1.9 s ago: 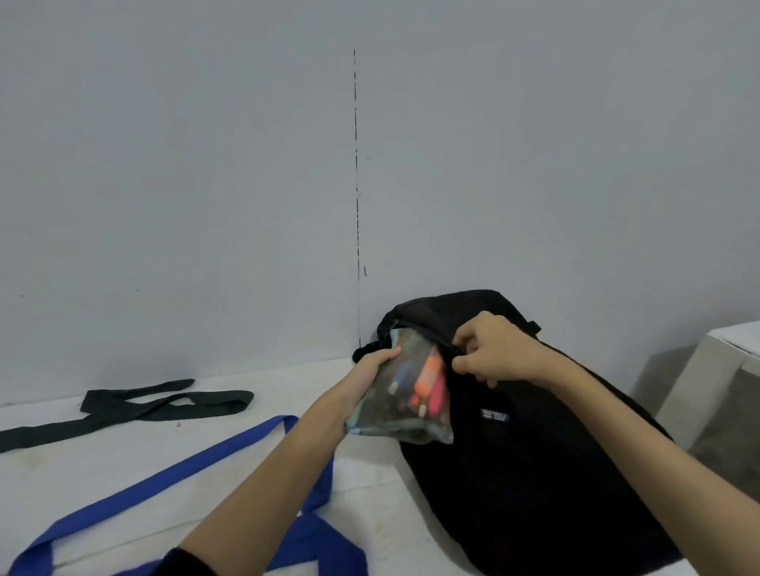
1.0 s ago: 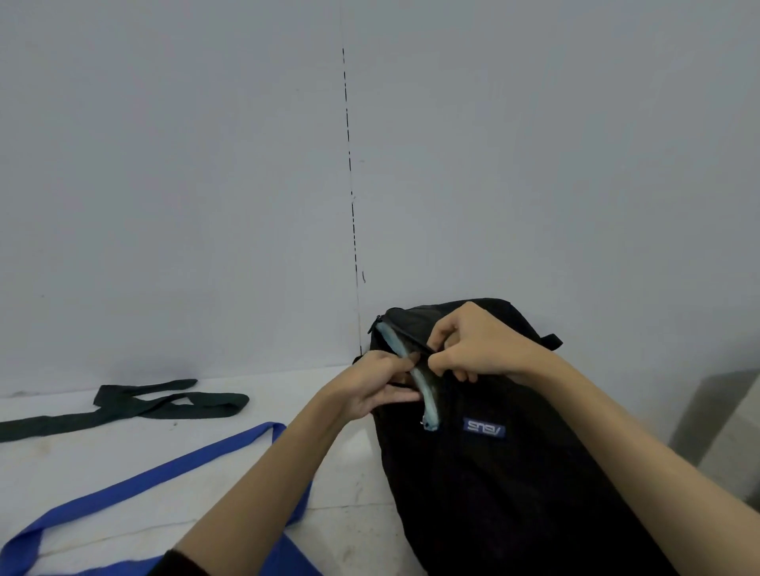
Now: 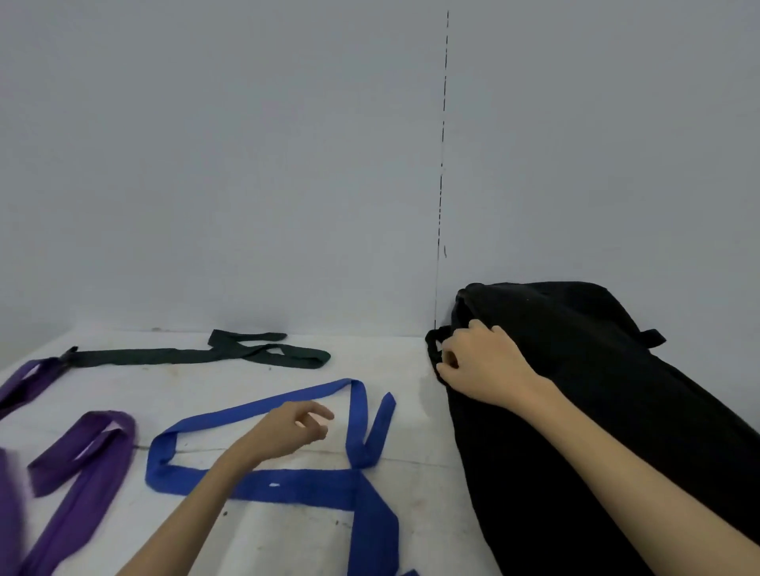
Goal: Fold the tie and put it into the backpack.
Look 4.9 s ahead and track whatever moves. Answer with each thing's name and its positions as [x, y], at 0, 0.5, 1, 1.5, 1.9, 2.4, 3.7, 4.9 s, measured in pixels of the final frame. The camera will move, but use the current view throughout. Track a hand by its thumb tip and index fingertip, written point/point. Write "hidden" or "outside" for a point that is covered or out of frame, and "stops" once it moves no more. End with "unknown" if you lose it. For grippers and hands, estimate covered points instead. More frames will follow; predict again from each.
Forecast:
blue tie with crest: [315, 488] [292, 469] [294, 276] [215, 72] [278, 67] [293, 78] [353, 110] [331, 202]
black backpack: [600, 433] [376, 328] stops
left hand: [325, 426]/[336, 416] [275, 471]/[271, 467] [226, 268]/[235, 281] outside [308, 83]/[323, 89] outside [248, 24]/[275, 16] [322, 93]/[349, 97]
right hand: [436, 354]/[449, 360] [281, 482]/[293, 467] [266, 205]/[265, 202] outside/[233, 7] outside outside/[291, 0] outside outside

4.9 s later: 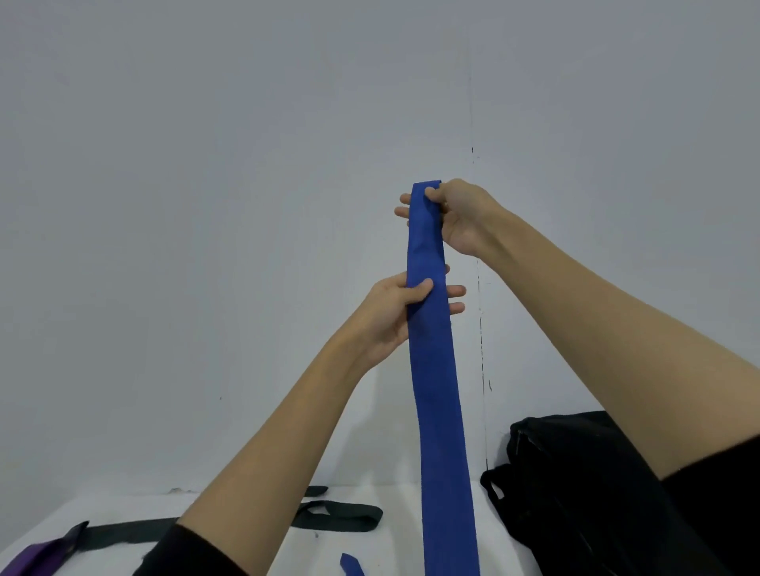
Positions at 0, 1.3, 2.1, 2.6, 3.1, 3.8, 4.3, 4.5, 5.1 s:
blue tie with crest: [433, 356] [406, 373] [396, 386] [411, 383] [410, 380] [419, 392] [410, 387] [423, 399] [393, 395]
left hand: [430, 276]/[445, 275] [411, 237]/[428, 235] [413, 250]/[429, 241] [425, 245]/[438, 242] [428, 265]/[441, 269] [369, 243]/[384, 238] [379, 265]/[459, 305] [430, 284]/[454, 298] [386, 266]/[409, 261]
right hand: [426, 197]/[411, 196] [405, 280]/[400, 294] [432, 214]/[430, 227] [428, 230]/[420, 234] [423, 205]/[416, 212] [387, 327]/[384, 339] [395, 240]/[376, 253] [399, 233]/[398, 273] [398, 320]/[409, 327]

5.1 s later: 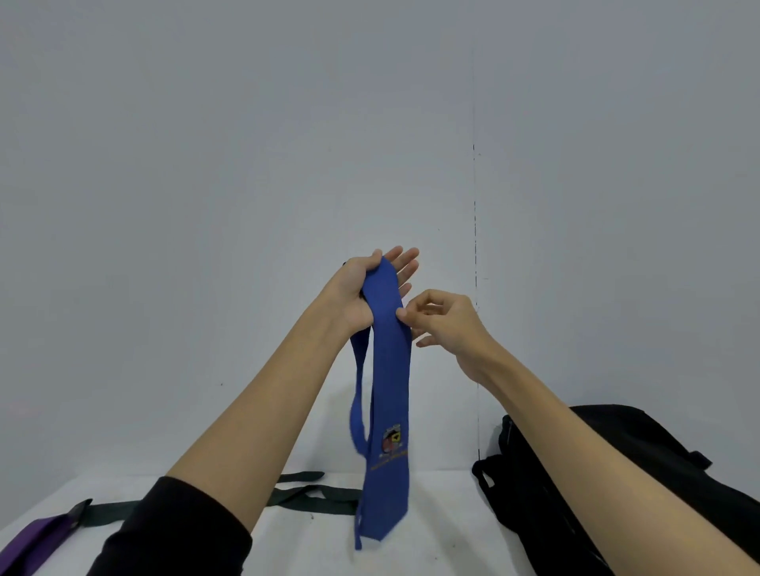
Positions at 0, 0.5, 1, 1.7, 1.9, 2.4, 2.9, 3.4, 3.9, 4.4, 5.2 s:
blue tie with crest: [389, 380] [399, 399] [424, 397] [426, 405] [430, 405] [429, 400] [426, 407] [454, 390] [458, 373] [453, 375] [437, 378]
left hand: [386, 257]/[408, 252] [394, 272]/[414, 257] [396, 276]/[416, 267] [401, 278]/[419, 267] [390, 268]/[417, 276] [403, 330]/[397, 311] [424, 344]/[441, 352] [414, 395]/[423, 411] [404, 425]/[406, 452] [403, 445]/[399, 448] [454, 365]/[465, 370]
right hand: [396, 309]/[406, 316] [395, 310]/[386, 332] [407, 306]/[397, 320] [397, 335]/[395, 325] [409, 314]/[395, 320] [418, 292]/[408, 302] [439, 292]/[431, 304] [444, 287]/[433, 294] [453, 260]/[441, 267] [447, 258]/[441, 263] [434, 262]/[432, 270]

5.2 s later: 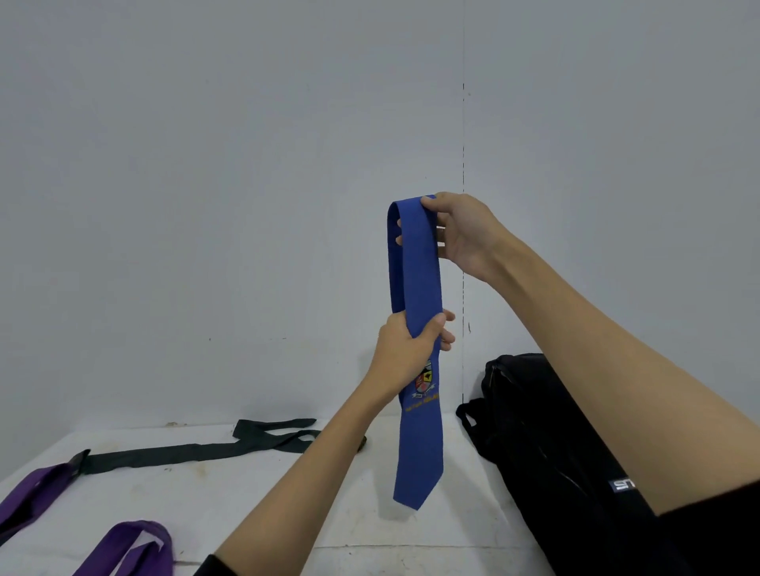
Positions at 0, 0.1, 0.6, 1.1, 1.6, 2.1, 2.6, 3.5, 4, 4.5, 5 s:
blue tie with crest: [423, 321] [418, 325] [412, 345] [409, 346] [414, 347] [417, 352] [415, 351] [404, 356] [423, 355] [413, 362] [406, 350]
left hand: [439, 308]/[450, 313] [435, 312]/[438, 318] [413, 292]/[423, 310] [380, 271]/[365, 251] [389, 250]/[399, 255] [401, 263]/[406, 254] [378, 236]/[416, 244] [411, 260]/[415, 254] [427, 286]/[431, 282] [427, 409]/[442, 393] [411, 455]/[418, 433]
right hand: [420, 205]/[418, 212] [419, 208]/[418, 215] [412, 234]/[404, 220] [409, 236]/[407, 226] [412, 232]/[425, 217] [410, 233]/[427, 218] [412, 237]/[430, 224] [403, 242]/[403, 247] [412, 220]/[404, 226] [411, 241]/[402, 244] [416, 229]/[407, 229]

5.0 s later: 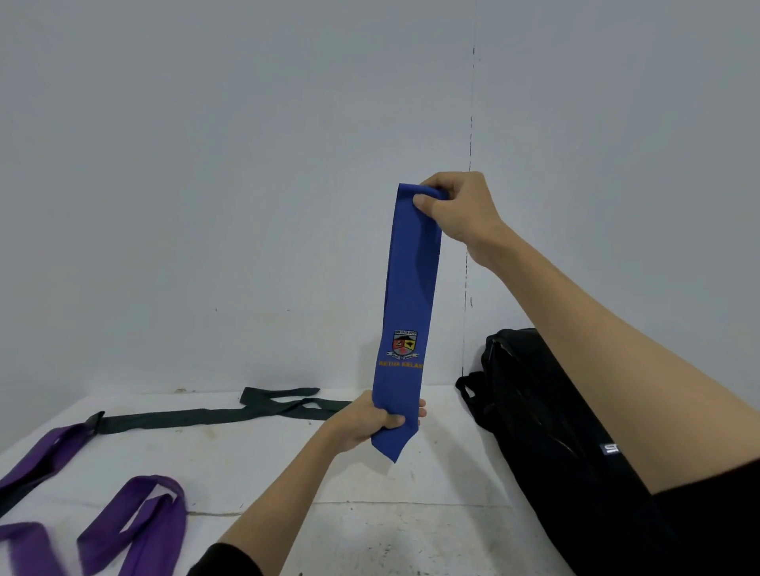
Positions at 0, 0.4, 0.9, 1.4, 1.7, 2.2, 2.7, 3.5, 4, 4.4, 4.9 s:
blue tie with crest: [407, 318] [417, 323] [414, 361] [388, 398] [398, 400] [410, 366] [419, 363] [423, 366] [431, 362] [458, 376] [443, 379]
left hand: [410, 420]/[417, 399] [430, 327]/[438, 328] [430, 345]/[438, 352] [409, 321]/[424, 322] [423, 330]/[437, 335] [421, 317]/[425, 313] [425, 307]/[424, 300] [430, 303]/[419, 301] [435, 313]/[431, 306] [446, 334]/[454, 331] [435, 318]/[431, 304]
right hand: [420, 197]/[411, 198] [413, 208]/[405, 210] [461, 231]/[462, 238] [416, 357]/[392, 328] [426, 321]/[401, 306] [429, 308]/[411, 297] [414, 316]/[410, 307] [421, 329]/[410, 319] [440, 305]/[430, 297] [446, 295]/[428, 278] [437, 318]/[428, 310]

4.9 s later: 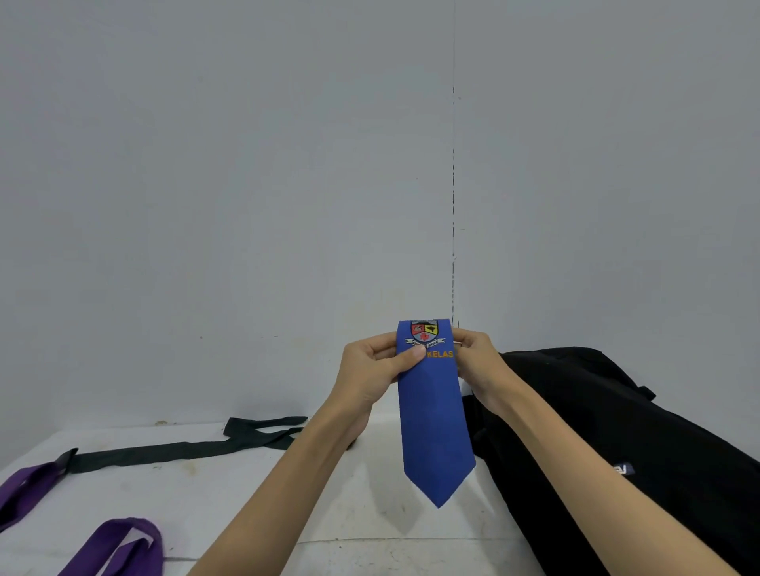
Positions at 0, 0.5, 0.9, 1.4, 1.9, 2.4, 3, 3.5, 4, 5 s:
blue tie with crest: [432, 407] [428, 397] [420, 398] [425, 394] [422, 384] [422, 384] [429, 378] [427, 381] [431, 375] [472, 396]
left hand: [424, 347]/[419, 332] [422, 339]/[417, 328] [419, 342]/[415, 329] [411, 340]/[397, 332] [408, 339]/[418, 348] [421, 354]/[421, 356] [429, 371]/[430, 384] [431, 359]/[431, 357] [435, 415]/[438, 411] [470, 368]/[473, 367]
right hand: [425, 345]/[416, 337] [433, 324]/[411, 342] [419, 337]/[409, 333] [420, 333]/[413, 328] [419, 314]/[406, 318] [417, 310]/[412, 317] [423, 306]/[434, 309] [415, 310]/[423, 306] [422, 311]/[431, 311] [484, 315]/[485, 336]

